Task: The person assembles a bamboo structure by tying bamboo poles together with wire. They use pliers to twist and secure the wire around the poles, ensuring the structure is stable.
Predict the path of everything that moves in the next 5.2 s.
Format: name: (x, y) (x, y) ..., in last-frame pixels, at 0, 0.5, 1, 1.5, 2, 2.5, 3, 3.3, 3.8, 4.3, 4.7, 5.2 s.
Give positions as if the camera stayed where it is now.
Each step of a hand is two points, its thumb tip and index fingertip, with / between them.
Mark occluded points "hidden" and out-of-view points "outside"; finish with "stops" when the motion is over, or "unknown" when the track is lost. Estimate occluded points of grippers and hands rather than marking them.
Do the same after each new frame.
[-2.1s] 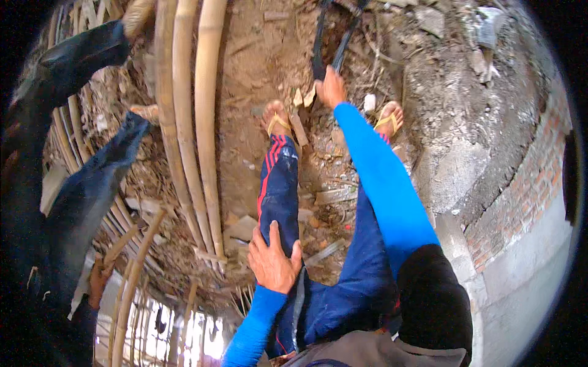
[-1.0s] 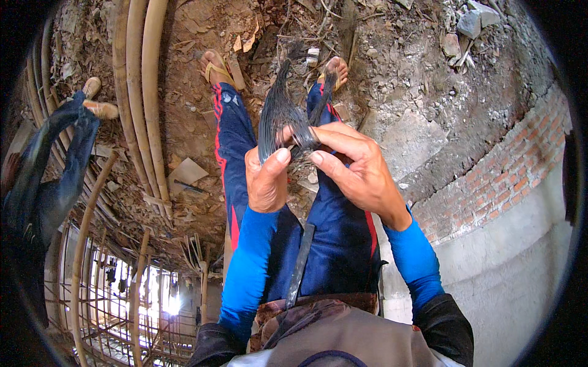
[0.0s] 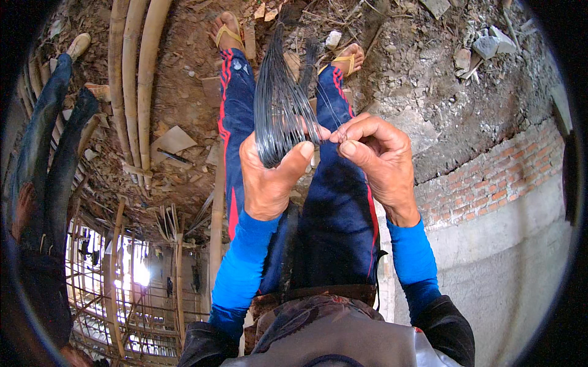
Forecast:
bundle of dark tie wire: (280, 106) (286, 112) (292, 115) (292, 115) (297, 109) (316, 82) (367, 26) (350, 10) (350, 10) hidden hidden hidden
thin length of tie wire: hidden hidden (340, 131) (328, 134) (332, 124) hidden hidden hidden hidden (162, 266) (134, 272) (130, 280)
left hand: (311, 144)/(315, 129) (317, 154)/(320, 136) (320, 160)/(321, 145) (316, 159)/(316, 148) (327, 155)/(320, 140) (343, 128)/(337, 124) (359, 76)/(358, 68) (320, 130)/(361, 133) (160, 214)/(161, 212) (161, 259)/(158, 254) (136, 271)/(133, 266) (136, 276)/(133, 272)
right hand: (340, 148)/(344, 141) (344, 154)/(347, 142) (330, 162)/(335, 153) (336, 157)/(337, 157) (341, 142)/(340, 137) (461, 254)/(453, 255) (528, 261)/(526, 250) (419, 224)/(418, 211) (172, 242)/(168, 237) (160, 264)/(159, 262) (133, 270)/(135, 266) (120, 278)/(124, 275)

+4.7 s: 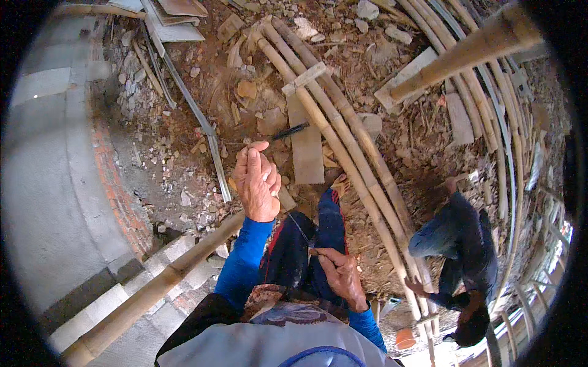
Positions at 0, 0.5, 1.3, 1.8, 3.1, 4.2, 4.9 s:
thin length of tie wire: (298, 226) (270, 173) hidden hidden hidden hidden hidden
left hand: (254, 152)/(266, 147) (207, 80)/(221, 72) (185, 12)/(190, 10) outside unknown
right hand: (320, 258)/(316, 250) (327, 221)/(317, 220) (193, 20)/(192, 29) outside unknown

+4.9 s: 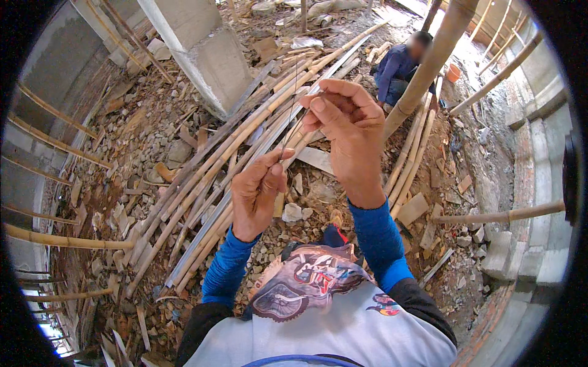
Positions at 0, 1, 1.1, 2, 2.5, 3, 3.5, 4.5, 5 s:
thin length of tie wire: (290, 127) (322, 166) (326, 166) (367, 183) (411, 219) (405, 242) (386, 230) (353, 210) (341, 223)
left hand: (278, 166)/(287, 154) (310, 171)/(319, 173) (317, 172)/(326, 175) (346, 105)/(358, 101) (438, 134)/(444, 140) (441, 179)/(444, 186) (416, 179)/(416, 184) (383, 196)/(382, 200) (379, 188)/(378, 191)
right hand: (320, 99)/(321, 81) (334, 149)/(328, 139) (335, 158)/(332, 153) (380, 224)/(373, 225) (412, 244)/(406, 245) (405, 258)/(397, 256) (370, 220)/(366, 217) (353, 223)/(347, 219) (342, 231)/(336, 231)

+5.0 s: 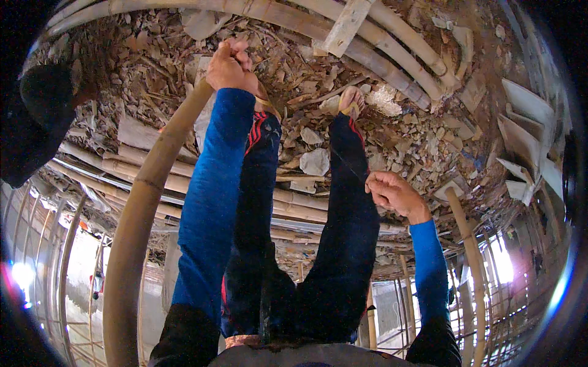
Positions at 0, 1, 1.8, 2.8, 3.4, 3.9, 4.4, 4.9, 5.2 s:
thin length of tie wire: (349, 167) (336, 85) (341, 63) hidden hidden hidden hidden (334, 19) (330, 16)
left hand: (223, 41)/(233, 39) (301, 47)/(301, 48) (342, 40)/(333, 28) (320, 25)/(307, 21) (320, 33)/(319, 29) (326, 33)/(317, 25) (314, 27)/(315, 14) stops
right hand: (371, 182)/(371, 192) (353, 86)/(350, 83) (350, 72)/(347, 69) (331, 57)/(329, 46) (339, 62)/(337, 50) (348, 80)/(344, 70) (373, 52)/(373, 44) (347, 20)/(346, 10) (338, 13)/(337, 7)

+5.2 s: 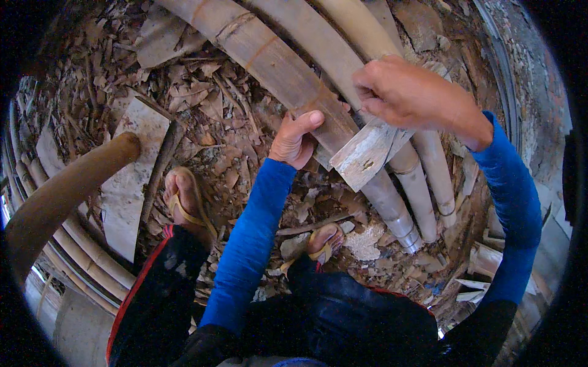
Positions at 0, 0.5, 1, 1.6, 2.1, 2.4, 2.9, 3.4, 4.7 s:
thin length of tie wire: (355, 108) (344, 98) (355, 111) (348, 103) (389, 203) (389, 209) (389, 209) (372, 156) (383, 159)
left hand: (320, 116)/(334, 95) (317, 113)/(338, 94) (323, 105)/(322, 93) (339, 118)/(348, 105) (350, 114)/(350, 109) (347, 118)/(351, 115) (352, 103)/(349, 103) (345, 151)/(363, 148) (335, 141)/(355, 135)
right hand: (371, 107)/(372, 98) (365, 102)/(336, 82) (369, 107)/(370, 103) (373, 111)/(372, 108) (425, 223)/(429, 217) (419, 237)/(416, 232) (402, 228)/(401, 223) (400, 172)/(407, 172) (412, 182)/(417, 169)

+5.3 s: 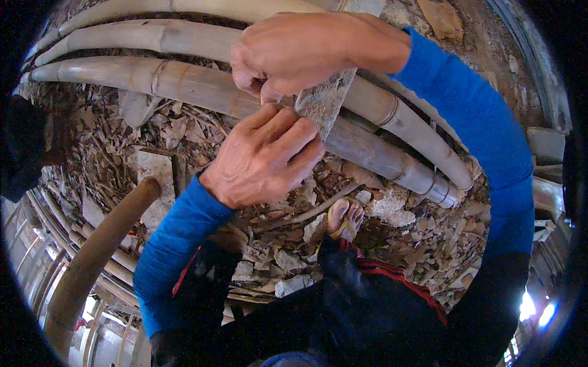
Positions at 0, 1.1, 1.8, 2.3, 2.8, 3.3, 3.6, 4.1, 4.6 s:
thin length of tie wire: (280, 104) (311, 115) (297, 122) (297, 125) (303, 124) (316, 135) (305, 129) (310, 130) (326, 116)
left hand: (299, 160)/(310, 142) (303, 117)/(298, 116) (255, 151)/(277, 118) (262, 191)/(274, 137) (270, 257)/(280, 215) (359, 232)/(364, 184) (335, 207)/(335, 188) (290, 111)/(284, 118) (299, 131)/(286, 114)
right hand: (268, 100)/(266, 86) (315, 134)/(318, 110) (309, 131)/(319, 129) (314, 124)/(324, 123) (316, 116)/(323, 107) (298, 108)/(294, 99) (333, 143)/(346, 120) (366, 152)/(353, 160) (392, 82)/(395, 87)

